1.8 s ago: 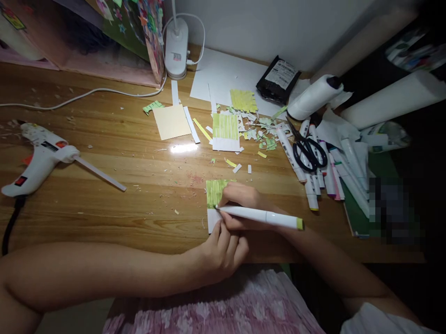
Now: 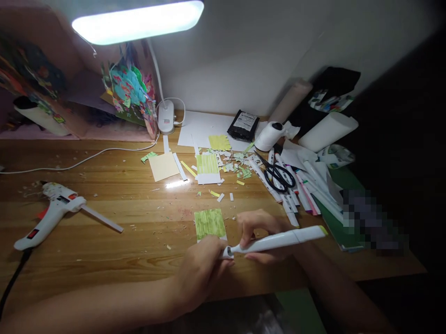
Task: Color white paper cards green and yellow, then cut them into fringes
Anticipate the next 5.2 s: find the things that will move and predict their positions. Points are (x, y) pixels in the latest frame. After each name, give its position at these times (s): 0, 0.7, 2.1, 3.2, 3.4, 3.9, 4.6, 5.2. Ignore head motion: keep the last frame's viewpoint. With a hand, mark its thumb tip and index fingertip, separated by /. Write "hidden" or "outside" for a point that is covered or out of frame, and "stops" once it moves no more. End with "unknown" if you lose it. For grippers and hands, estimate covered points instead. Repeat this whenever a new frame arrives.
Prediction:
white marker with green end: (280, 240) (274, 285) hidden hidden hidden hidden hidden hidden
white cap of green marker: (226, 252) (230, 276) hidden hidden hidden hidden hidden hidden
white marker with yellow end: (288, 207) (288, 207) hidden (316, 241) (335, 250) (255, 243) (282, 277) (241, 214)
white marker cap with yellow end: hidden hidden hidden (300, 198) (354, 207) (208, 265) (226, 281) (245, 310)
left hand: (229, 259)/(229, 259) (225, 275)/(236, 262) (195, 149)/(188, 143) (186, 198)/(186, 191) (199, 217)/(202, 211) (210, 257)/(210, 252) (230, 276)/(226, 260) (238, 254)/(232, 260)
right hand: (246, 256)/(247, 247) (215, 287)/(212, 275) (264, 175)/(255, 162) (324, 257)/(341, 273) (321, 266)/(334, 278) (237, 246)/(228, 242) (243, 288)/(237, 260) (254, 249)/(252, 198)

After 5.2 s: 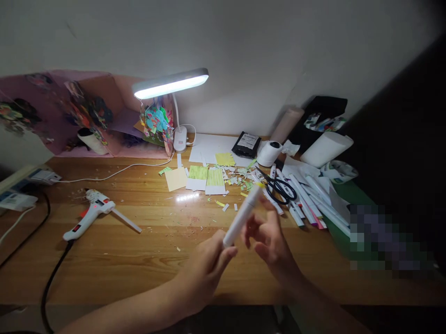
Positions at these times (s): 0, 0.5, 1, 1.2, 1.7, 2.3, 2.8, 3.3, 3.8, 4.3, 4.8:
white paper card colored green and yellow: (197, 177) (197, 177) (197, 177) (197, 177) (198, 179) (219, 209) (222, 237) (217, 245) (219, 241) stops
white marker with yellow end: (241, 216) (297, 277) (345, 208) (308, 199) (287, 201) (258, 203) (244, 221) (242, 228) (245, 217) (244, 227) (244, 221)
white marker cap with yellow end: (237, 276) (249, 296) (169, 186) (170, 184) (173, 179) (175, 174) stops
left hand: (238, 247)/(234, 257) (265, 308)/(261, 323) (170, 191)/(169, 188) (180, 175)/(177, 170) (199, 166)/(198, 163) (208, 209)/(206, 211) (252, 298)/(241, 248) (249, 288)/(239, 258) (238, 279)/(237, 255) (239, 279)/(238, 256) (239, 278)/(238, 252)
right hand: (248, 239)/(248, 201) (259, 294)/(256, 282) (319, 192)/(318, 191) (277, 191)/(278, 192) (265, 195)/(267, 200) (236, 204)/(245, 197) (227, 214)/(225, 202) (218, 226)/(217, 218) (218, 221)/(223, 223) (217, 226)/(222, 229) (217, 219)/(223, 221)

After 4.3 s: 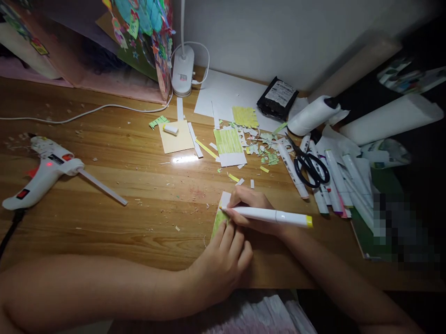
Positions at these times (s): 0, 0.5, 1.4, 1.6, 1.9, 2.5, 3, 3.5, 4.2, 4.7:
white marker with yellow end: (267, 215) (267, 207) (270, 208) (271, 215) (271, 222) (269, 216) (267, 201) (267, 202) (265, 214) (266, 226)
right hand: (227, 208)/(233, 211) (228, 198)/(235, 201) (231, 201)/(239, 204) (230, 204)/(239, 209) (229, 208)/(240, 215) (229, 200)/(238, 207) (230, 192)/(238, 197) (233, 191)/(242, 197) (227, 204)/(236, 210) (225, 212)/(234, 219)

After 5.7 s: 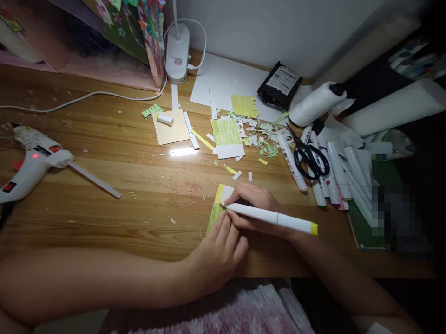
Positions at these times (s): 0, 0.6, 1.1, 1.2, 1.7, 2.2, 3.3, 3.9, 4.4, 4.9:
white paper card colored green and yellow: (219, 209) (219, 208) (219, 207) (219, 208) (219, 208) (219, 207) (219, 206) (219, 206) (228, 205) (221, 204)
white marker with yellow end: (270, 217) (272, 212) (269, 206) (268, 211) (270, 200) (271, 201) (272, 203) (273, 213) (307, 189) (279, 202)
left hand: (241, 254)/(240, 235) (241, 254)/(241, 233) (240, 253)/(242, 231) (241, 254)/(242, 232) (240, 251)/(243, 227) (240, 253)/(242, 229) (240, 252)/(243, 229) (240, 254)/(242, 233) (237, 248)/(247, 222) (237, 246)/(246, 221)
right hand: (230, 208)/(229, 205) (234, 205)/(233, 203) (233, 198)/(235, 197) (232, 202)/(232, 201) (232, 194)/(238, 194) (233, 195)/(237, 195) (234, 194)/(238, 195) (234, 202)/(236, 203) (253, 179)/(257, 175) (234, 195)/(245, 198)

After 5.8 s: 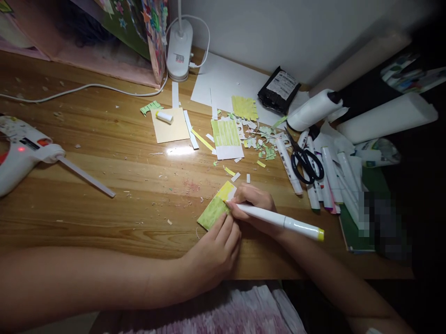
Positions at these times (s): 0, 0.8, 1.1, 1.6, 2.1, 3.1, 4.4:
white marker with yellow end: (276, 219) (281, 226) (282, 221) (281, 220) (301, 205) (285, 198) (298, 248)
white marker cap with yellow end: (164, 117) (164, 117) (164, 117) (164, 117) (164, 117) (227, 176) hidden
left hand: (236, 251)/(242, 228) (236, 251)/(241, 228) (237, 252)/(243, 227) (237, 251)/(244, 226) (239, 240)/(247, 216) (220, 179)/(223, 176) (250, 228)/(262, 224)
right hand: (228, 201)/(241, 209) (232, 202)/(250, 213) (234, 197)/(250, 210) (236, 194)/(250, 209) (247, 187)/(256, 192) (267, 193)/(261, 183) (306, 274)/(239, 235)

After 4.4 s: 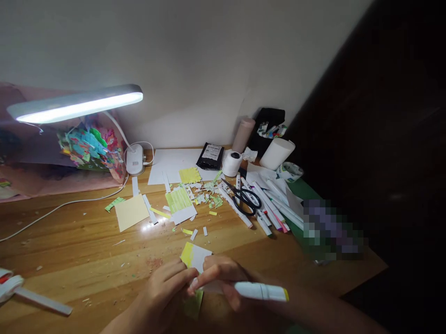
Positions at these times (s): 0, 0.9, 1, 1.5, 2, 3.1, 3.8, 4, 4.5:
white paper card colored green and yellow: (196, 267) (196, 267) (196, 267) (196, 267) (196, 267) (196, 267) (187, 276) stops
white marker with yellow end: (244, 289) (233, 257) (235, 248) (269, 207) stops
white marker cap with yellow end: hidden (201, 265) (202, 250) hidden hidden hidden hidden hidden hidden
white marker with lemon-yellow end: hidden hidden hidden hidden hidden (249, 306) (223, 255) (222, 248) (218, 251)
white cap of lemon-yellow marker: hidden hidden hidden hidden hidden (201, 333) (215, 300) (214, 303) (215, 304)
left hand: (191, 287)/(204, 277) (192, 271)/(201, 262) (187, 262)/(195, 246) (182, 256)/(190, 248) (182, 258)/(191, 259) outside (212, 307)/(208, 292) (210, 310)/(207, 298) (214, 310)/(206, 294)
right hand: (227, 311)/(193, 299) (213, 264)/(201, 247) (219, 245)/(213, 237) (264, 191)/(252, 190) (244, 183)/(240, 184) (210, 327)/(208, 331) (197, 263)/(198, 254) (198, 263)/(197, 258) (197, 266)/(195, 261)

